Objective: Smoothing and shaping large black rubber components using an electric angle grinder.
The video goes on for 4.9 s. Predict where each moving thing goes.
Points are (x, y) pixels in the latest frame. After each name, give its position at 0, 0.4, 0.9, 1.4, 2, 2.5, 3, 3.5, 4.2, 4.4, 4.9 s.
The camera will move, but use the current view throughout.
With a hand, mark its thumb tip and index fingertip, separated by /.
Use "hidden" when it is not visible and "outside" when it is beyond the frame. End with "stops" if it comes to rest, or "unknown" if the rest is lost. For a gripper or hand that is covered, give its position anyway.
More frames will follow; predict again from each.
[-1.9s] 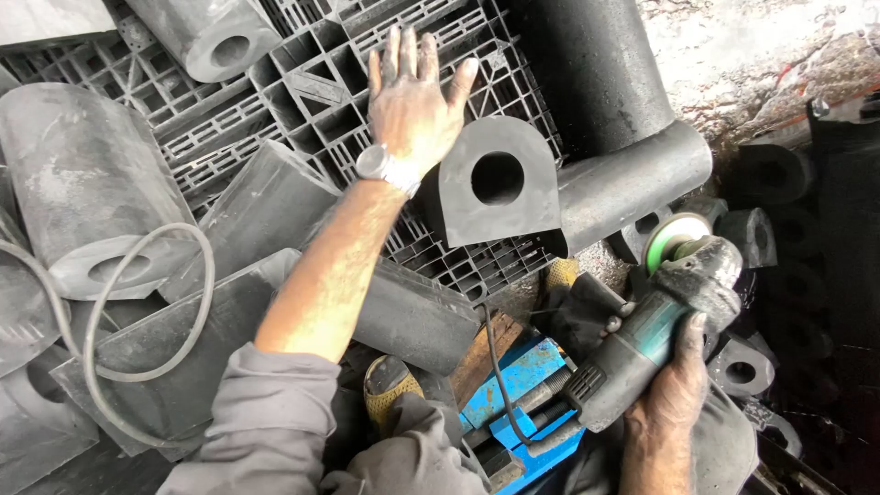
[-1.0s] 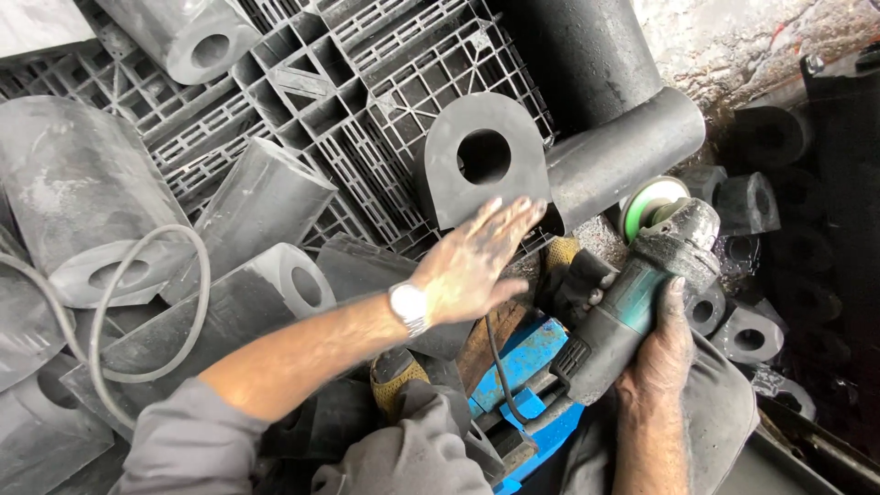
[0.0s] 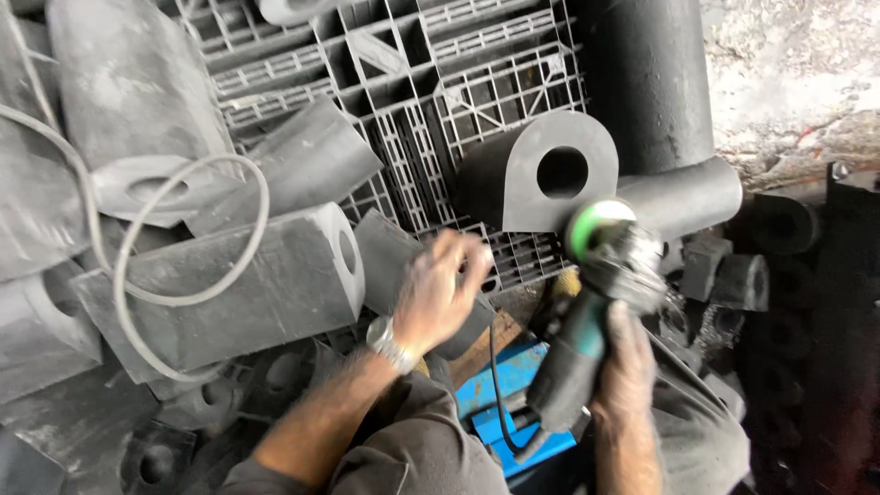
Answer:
angle grinder with green disc: (591, 325) (525, 277) (518, 264) (550, 223) (615, 201) (601, 195) (614, 179) (596, 179) (603, 252) (574, 253) (549, 263)
left hand: (489, 256)/(480, 255) (494, 326)/(493, 340) (482, 307)/(505, 313) (519, 275)/(532, 285) (613, 299)/(609, 277) (620, 301)/(619, 280) (628, 284)/(628, 256) (619, 288)/(611, 262) (585, 360)/(600, 331) (574, 357)/(579, 349) (564, 368)/(570, 348)
right hand: (625, 308)/(593, 289) (539, 266)/(534, 258) (530, 248)/(529, 242) (553, 204)/(560, 198) (584, 207)/(622, 190) (558, 212)/(600, 177) (560, 204)/(607, 175) (558, 193)/(596, 169) (578, 263)/(606, 245) (549, 263)/(578, 241) (524, 279)/(559, 250)

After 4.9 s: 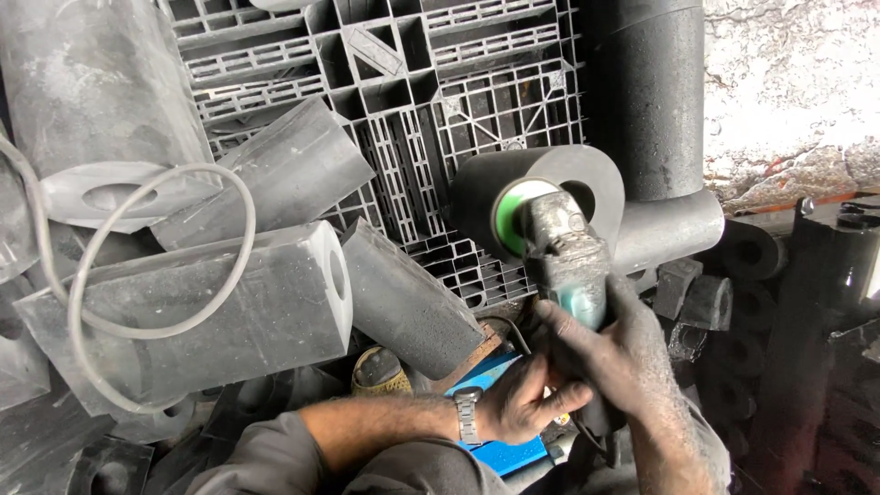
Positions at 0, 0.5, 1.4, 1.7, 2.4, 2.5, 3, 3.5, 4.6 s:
angle grinder with green disc: (569, 289) (574, 289) (617, 253) (631, 253) (683, 365) (687, 364) (666, 359) (644, 311) (695, 391)
left hand: (583, 397)/(580, 371) (595, 399)/(597, 349) (609, 333)/(605, 313) (612, 331)/(611, 317) (624, 253)/(606, 192) (636, 291)/(613, 249) (609, 412)/(569, 394) (618, 378)/(596, 387) (666, 252)/(675, 183)
right hand: (553, 308)/(579, 276) (556, 312)/(588, 267) (591, 244)/(619, 229) (604, 246)/(626, 236) (699, 348)/(693, 343) (704, 353)/(695, 346) (668, 350)/(670, 336) (629, 293)/(645, 277) (705, 382)/(704, 368)

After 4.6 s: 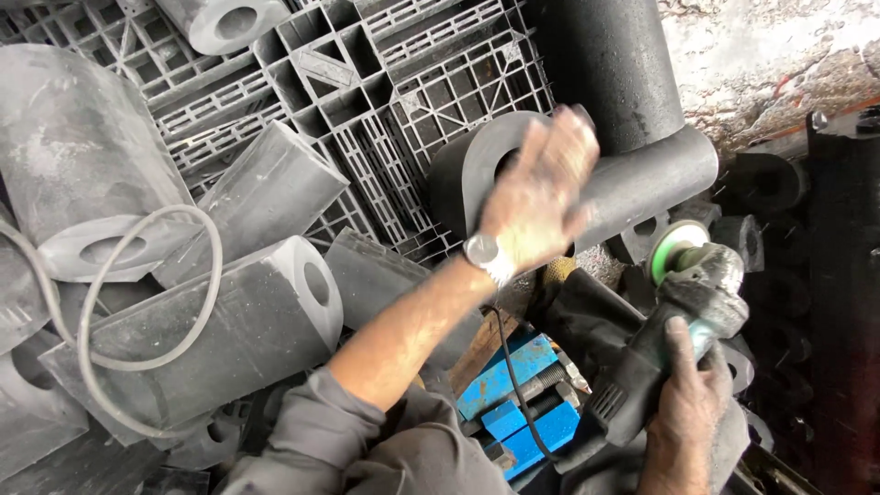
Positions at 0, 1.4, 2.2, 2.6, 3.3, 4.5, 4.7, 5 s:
angle grinder with green disc: (671, 338) (667, 340) (648, 338) (651, 329) (660, 318) (659, 306) (664, 313) (653, 312)
D-shaped black rubber block with bore: (492, 179) (498, 180) (403, 141) (498, 86) (450, 59) (522, 95) (528, 89) (537, 80)
left hand: (598, 203)/(590, 132) (524, 245)/(529, 190) (438, 137)/(388, 125) (483, 112)/(479, 43) outside (512, 3)/(492, 27) (497, 55)/(462, 62) (535, 91)/(481, 92)
right hand: (675, 326)/(680, 314) (689, 322)/(679, 311) (660, 321)/(654, 309) (663, 316)/(656, 306) (663, 313)/(670, 300) (666, 301)/(676, 286) (666, 308)/(676, 295) (661, 302)/(664, 291)

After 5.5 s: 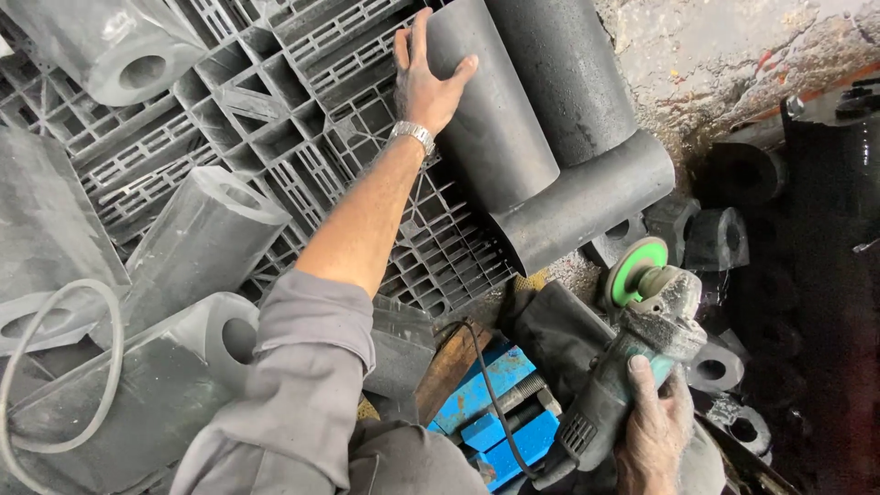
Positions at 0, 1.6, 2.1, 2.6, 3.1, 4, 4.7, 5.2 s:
angle grinder with green disc: (633, 363) hidden (512, 350) (553, 351) (522, 383) (579, 413) (623, 439) (592, 434)
D-shaped black rubber block with bore: (484, 107) (494, 146) stops
D-shaped black rubber block with bore: (137, 393) (137, 393) (137, 393) (137, 393) outside outside (388, 211) (418, 202)
left hand: (474, 64)/(428, 10) outside (32, 247)/outside (189, 88)/(224, 115) (300, 381)/(243, 368) outside (463, 249)/(409, 228) (456, 277)/(434, 218)

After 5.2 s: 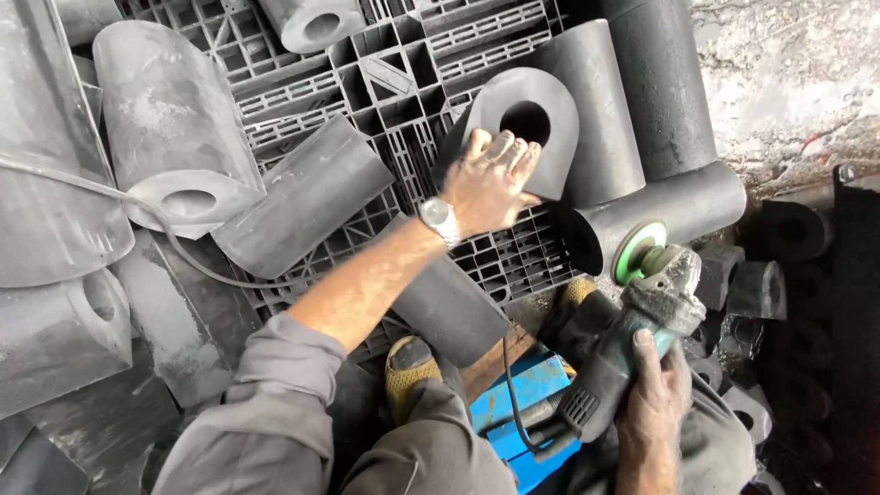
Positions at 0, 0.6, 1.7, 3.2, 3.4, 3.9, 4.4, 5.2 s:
angle grinder with green disc: (635, 344) (593, 285) (540, 260) (515, 258) (492, 235) (496, 212) (492, 207) (496, 175)
D-shaped black rubber block with bore: (512, 138) (491, 135) stops
left hand: (536, 201)/(532, 144) (549, 341)/(550, 333) (519, 324)/(531, 294) (502, 323)/(529, 323) (479, 301)/(514, 290) (484, 281)/(516, 270) (477, 277)/(510, 266) (487, 254)/(507, 268)
right hand: (643, 336)/(648, 313) (572, 289)/(610, 260) (518, 266)/(558, 229) (478, 266)/(530, 232) (466, 251)/(519, 218) (464, 230)/(512, 202) (459, 222)/(522, 191) (456, 193)/(514, 160)

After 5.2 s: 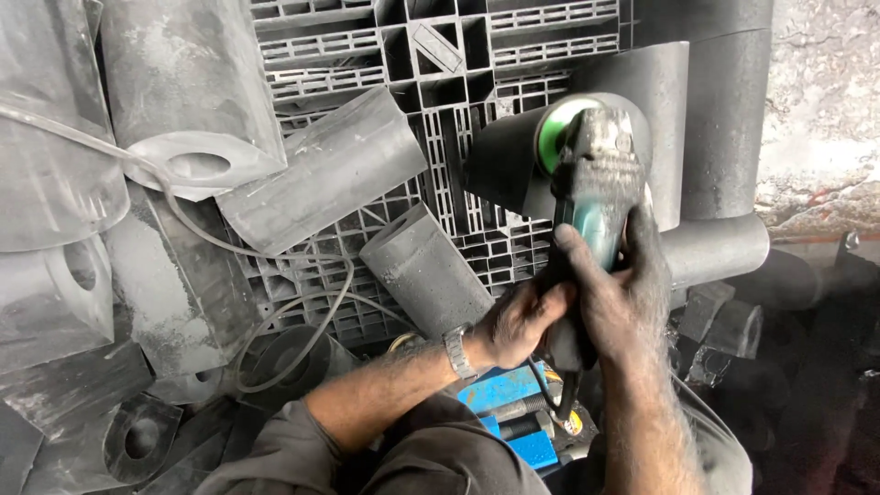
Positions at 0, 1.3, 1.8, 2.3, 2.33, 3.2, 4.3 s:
angle grinder with green disc: (593, 223) (569, 285) (583, 287) (599, 295) (598, 295) (625, 310) (626, 311)
left hand: (566, 305)/(572, 314) (557, 359)/(578, 344) (563, 358)/(568, 366) (573, 360)/(571, 371) (572, 361)/(570, 371) (591, 373)/(577, 385) (595, 373)/(583, 381)
right hand: (561, 245)/(614, 209) (549, 307)/(601, 270) (559, 302)/(611, 271) (567, 299)/(613, 268) (565, 302)/(612, 270) (593, 315)/(647, 281) (596, 313)/(645, 279)

